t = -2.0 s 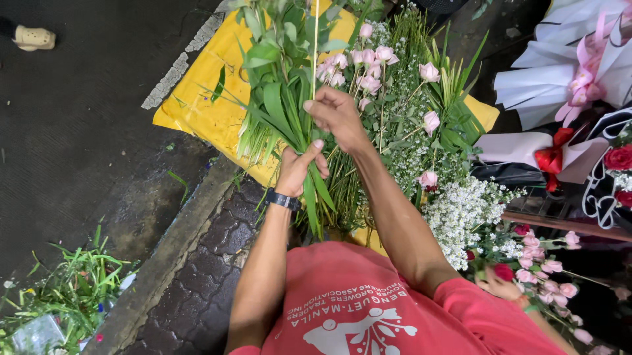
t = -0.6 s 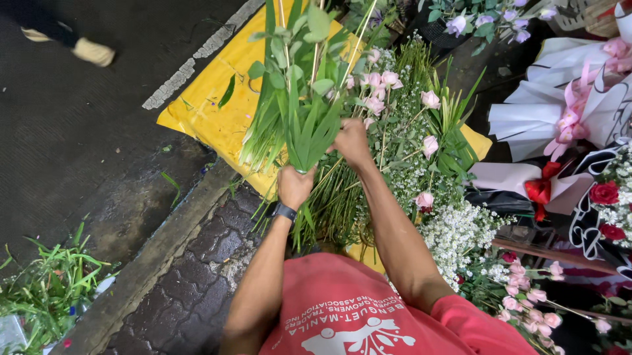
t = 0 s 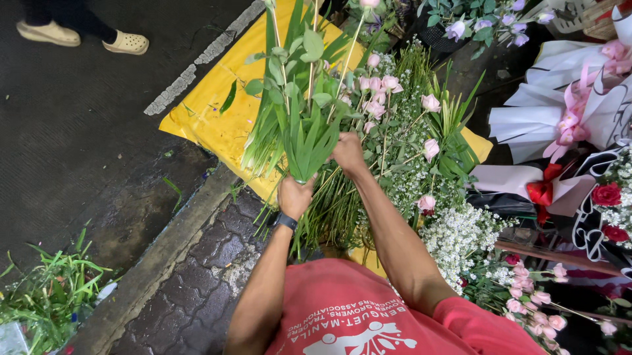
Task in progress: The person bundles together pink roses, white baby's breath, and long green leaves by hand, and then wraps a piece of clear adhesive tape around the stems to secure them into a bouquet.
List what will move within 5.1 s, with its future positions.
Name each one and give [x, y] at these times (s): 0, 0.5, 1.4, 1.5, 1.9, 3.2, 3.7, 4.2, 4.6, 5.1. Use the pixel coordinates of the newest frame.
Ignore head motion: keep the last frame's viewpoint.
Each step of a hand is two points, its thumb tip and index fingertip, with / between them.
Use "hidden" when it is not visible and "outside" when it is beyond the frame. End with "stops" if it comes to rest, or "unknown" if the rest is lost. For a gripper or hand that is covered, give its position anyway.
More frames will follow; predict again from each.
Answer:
bouquet of pink roses and long green leaves: [304, 113] [299, 114] [232, 87] [267, 94] [268, 111] [310, 136] [269, 108] [276, 108] [278, 109] [273, 106]
roll of clear tape with yellow core: hidden hidden [323, 193] [332, 187] [361, 169] hidden hidden hidden [268, 169] [285, 154]
left hand: [310, 180]/[303, 186] [310, 181]/[310, 198] [277, 81]/[306, 89] [288, 100]/[308, 120] [322, 103]/[343, 122] [265, 158]/[258, 135] [290, 159]/[289, 174] [297, 165]/[301, 171] [300, 161]/[302, 174] [298, 153]/[300, 167]
right hand: [323, 141]/[322, 144] [309, 178]/[315, 157] [325, 183]/[319, 178] [345, 152]/[347, 150] [333, 183]/[332, 164] [258, 110]/[272, 106] [295, 165]/[289, 161] [290, 123]/[297, 123] [296, 133]/[299, 138] [294, 119]/[293, 114]

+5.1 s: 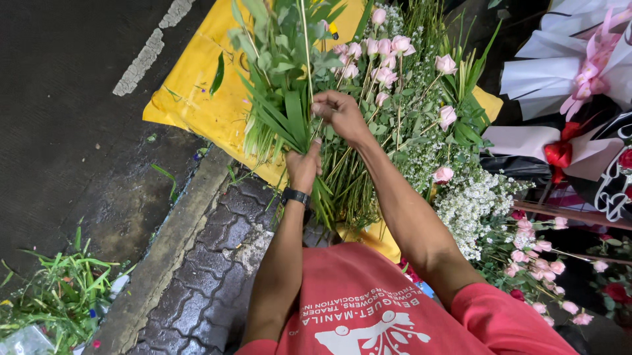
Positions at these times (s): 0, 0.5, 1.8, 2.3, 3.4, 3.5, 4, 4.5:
bouquet of pink roses and long green leaves: [286, 94] [296, 75] [306, 89] [316, 98] [357, 114] [362, 111] [359, 104] [381, 120]
roll of clear tape with yellow core: [304, 146] [326, 127] [335, 163] hidden [381, 192] [378, 191] [378, 243] [400, 165]
left hand: [317, 143]/[322, 159] [321, 131]/[320, 136] [330, 145]/[330, 163] [340, 146]/[340, 165] [354, 170]/[354, 176] [358, 166]/[358, 178] [363, 148]/[355, 163] [373, 169]/[369, 173]
right hand: [313, 108]/[311, 101] [326, 82]/[326, 76] [327, 107]/[324, 100] [347, 106]/[345, 105] [360, 181]/[361, 182] [364, 173]/[366, 183] [349, 226]/[349, 222] [393, 142]/[394, 134]

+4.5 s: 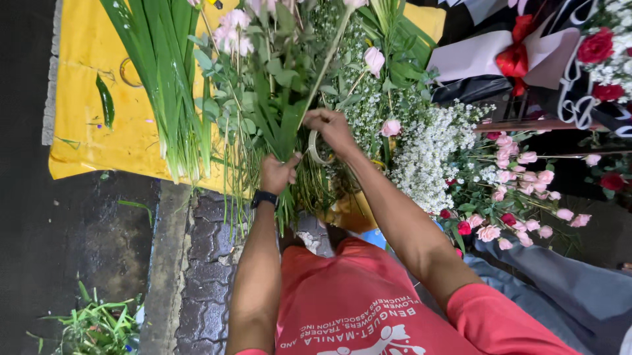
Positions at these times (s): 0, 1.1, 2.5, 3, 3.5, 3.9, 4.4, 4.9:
bouquet of pink roses and long green leaves: [283, 99] [271, 107] stops
left hand: [299, 156]/[297, 161] [301, 142]/[287, 137] [297, 146]/[295, 136] [290, 144]/[294, 141] [285, 141]/[291, 138] [289, 139]/[294, 137] [295, 140]/[294, 134] [284, 145]/[289, 143]
right hand: [303, 123]/[302, 113] [289, 139]/[291, 137] [303, 133]/[312, 136] [303, 130]/[299, 131] [302, 138]/[302, 129] [308, 130]/[301, 126] [307, 128]/[305, 120] [306, 138]/[304, 135]

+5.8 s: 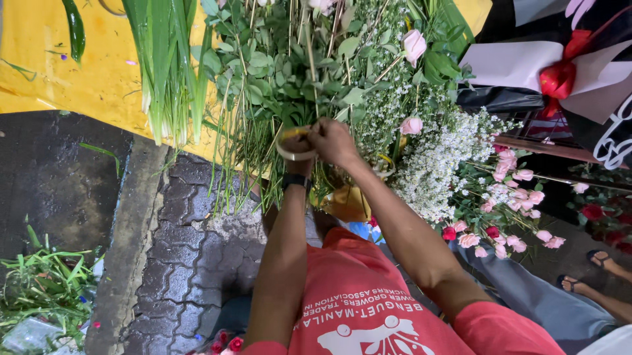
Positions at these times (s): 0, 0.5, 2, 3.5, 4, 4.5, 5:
bouquet of pink roses and long green leaves: [301, 84] [309, 87] [303, 77] [299, 75] [307, 80] [304, 83] [315, 85]
roll of clear tape with yellow core: [296, 143] [296, 135] [288, 131] [308, 109] [337, 137] [335, 163] [345, 161]
left hand: [317, 139]/[316, 139] [320, 130]/[319, 129] [313, 127]/[309, 126] [317, 133]/[296, 119] [317, 132]/[315, 125] [315, 126]/[314, 120] [322, 133]/[327, 122]
right hand: [311, 135]/[312, 142] [338, 136]/[332, 133] [316, 124]/[326, 124] [333, 99]/[335, 90] [332, 146]/[349, 103] [323, 150]/[324, 153] [324, 136]/[340, 152]

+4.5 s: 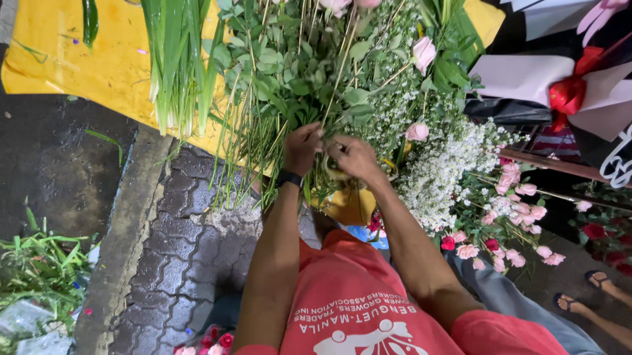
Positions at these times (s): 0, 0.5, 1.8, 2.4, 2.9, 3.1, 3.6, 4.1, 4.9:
bouquet of pink roses and long green leaves: [311, 84] [321, 87] [303, 93] [336, 100] [355, 96] [351, 98] [335, 106] [276, 88] [117, 136]
roll of clear tape with yellow core: [337, 166] [347, 164] hidden [349, 151] [371, 155] [371, 154] [339, 168] [317, 147] hidden
left hand: [320, 128]/[319, 122] [326, 135]/[332, 124] [313, 159]/[276, 145] [323, 169]/[309, 147] [346, 170]/[330, 159] [348, 171]/[331, 160] [343, 177]/[322, 169] [310, 165]/[300, 173] [214, 204]/[225, 196]
right hand: [325, 152]/[326, 155] [328, 138]/[342, 155] [312, 134]/[325, 139] [349, 129]/[346, 132] [373, 133]/[372, 131] [373, 134]/[369, 129] [339, 162]/[328, 152] [316, 129]/[313, 116] [244, 231]/[229, 220]

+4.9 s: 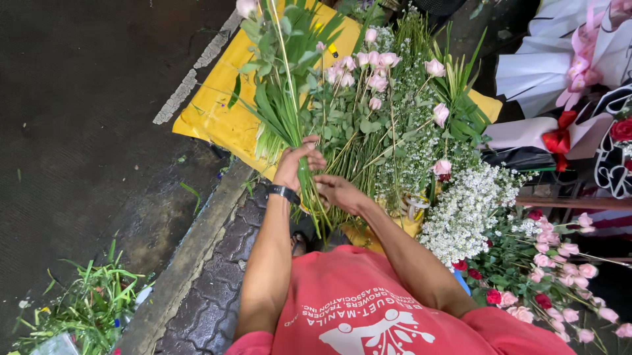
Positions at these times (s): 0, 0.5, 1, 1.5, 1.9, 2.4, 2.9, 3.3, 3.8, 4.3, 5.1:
bouquet of pink roses and long green leaves: [283, 99] [290, 98] [291, 91] [302, 101] [294, 112] [287, 117] [293, 120] [299, 120] [298, 122] [269, 142] [253, 129]
roll of clear tape with yellow core: hidden hidden hidden hidden [327, 155] [323, 154] [344, 153] [360, 152] [381, 162] [397, 170] hidden
left hand: [314, 144]/[318, 146] [315, 137]/[317, 148] [313, 135]/[313, 153] [324, 162]/[317, 166] [322, 173]/[320, 173] [318, 169]/[320, 179] [323, 173]/[325, 180] [337, 168]/[323, 176] [340, 176]/[331, 177] [318, 196]/[308, 194] [281, 189]/[276, 186]
right hand: [319, 188]/[309, 183] [309, 189]/[308, 187] [317, 190]/[304, 184] [330, 126]/[327, 135] [321, 138]/[319, 140] [316, 139]/[313, 134] [316, 148]/[314, 148] [367, 159]/[364, 145] [411, 162]/[408, 156] [373, 151]/[377, 159] [340, 132]/[361, 129]

